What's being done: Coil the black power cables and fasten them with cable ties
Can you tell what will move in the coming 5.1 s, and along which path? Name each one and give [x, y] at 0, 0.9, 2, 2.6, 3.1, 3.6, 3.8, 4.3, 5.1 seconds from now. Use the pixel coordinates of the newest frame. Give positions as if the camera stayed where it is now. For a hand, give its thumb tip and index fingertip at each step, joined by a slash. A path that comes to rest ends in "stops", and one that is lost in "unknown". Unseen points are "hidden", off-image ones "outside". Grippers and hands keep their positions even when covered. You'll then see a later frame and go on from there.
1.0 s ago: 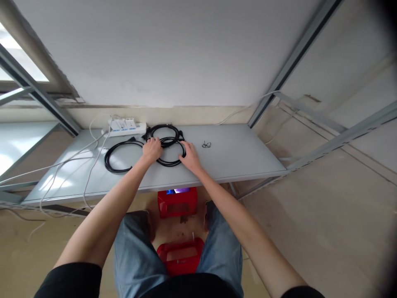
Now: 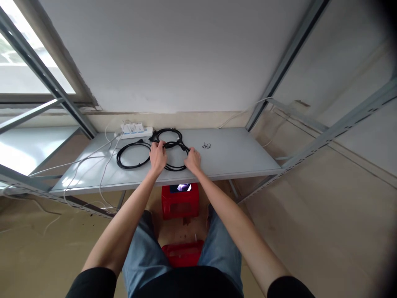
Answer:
left hand: [164, 150]/[166, 144] [165, 168]/[164, 154] [155, 151]/[157, 157] [161, 153]/[164, 154] [172, 149]/[170, 148] [165, 147]/[161, 138] [165, 150]/[165, 139] [184, 162]/[183, 157] [181, 160]/[180, 160]
right hand: [188, 160]/[190, 150] [190, 161]/[188, 150] [187, 149]/[188, 161] [189, 149]/[188, 152] [190, 147]/[190, 148] [187, 149]/[187, 149] [189, 149]/[189, 150] [189, 146]/[188, 146] [213, 146]/[211, 145]

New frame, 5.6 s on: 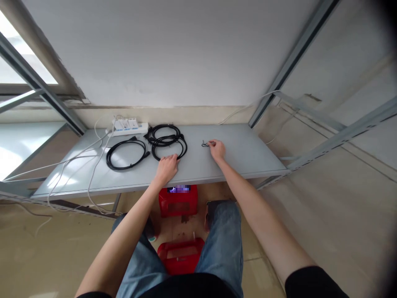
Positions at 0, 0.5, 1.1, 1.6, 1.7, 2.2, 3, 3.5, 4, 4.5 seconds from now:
black twist tie: [208, 143] [212, 141] [202, 146] [187, 148] [189, 147] [184, 151] [183, 152] [182, 154] [180, 154] [179, 157]
right hand: [209, 143]/[208, 143] [213, 141]/[212, 142] [203, 145]/[202, 147] [188, 147]/[185, 149] [191, 146]/[187, 147] [187, 151]/[182, 150] [185, 147]/[183, 151] [184, 150]/[182, 151] [180, 148]/[179, 149] [176, 151]/[176, 151]

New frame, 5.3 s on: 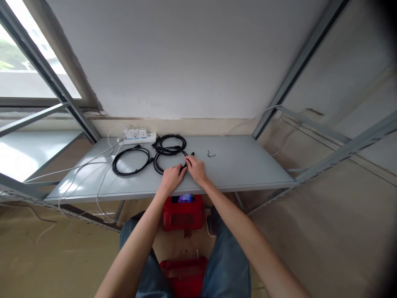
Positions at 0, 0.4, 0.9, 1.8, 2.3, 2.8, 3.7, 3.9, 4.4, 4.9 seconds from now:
right hand: [185, 159]/[182, 161] [187, 158]/[184, 160] [185, 161]/[184, 165] [184, 161]/[182, 157] [185, 159]/[184, 160] [184, 161]/[182, 164] [183, 162]/[181, 167] [183, 161]/[182, 168] [185, 169]/[179, 164] [183, 168]/[178, 163]

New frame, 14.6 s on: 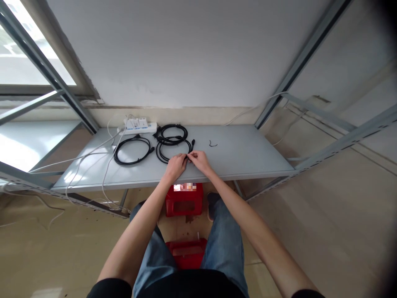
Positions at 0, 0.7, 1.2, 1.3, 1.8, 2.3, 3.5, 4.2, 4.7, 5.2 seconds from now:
right hand: [186, 154]/[188, 158] [187, 157]/[188, 156] [192, 159]/[184, 154] [192, 158]/[185, 155] [190, 157]/[186, 158] [188, 158]/[187, 161] [189, 153]/[190, 159] [186, 157]/[190, 161] [189, 155]/[191, 159] [190, 156]/[189, 157]

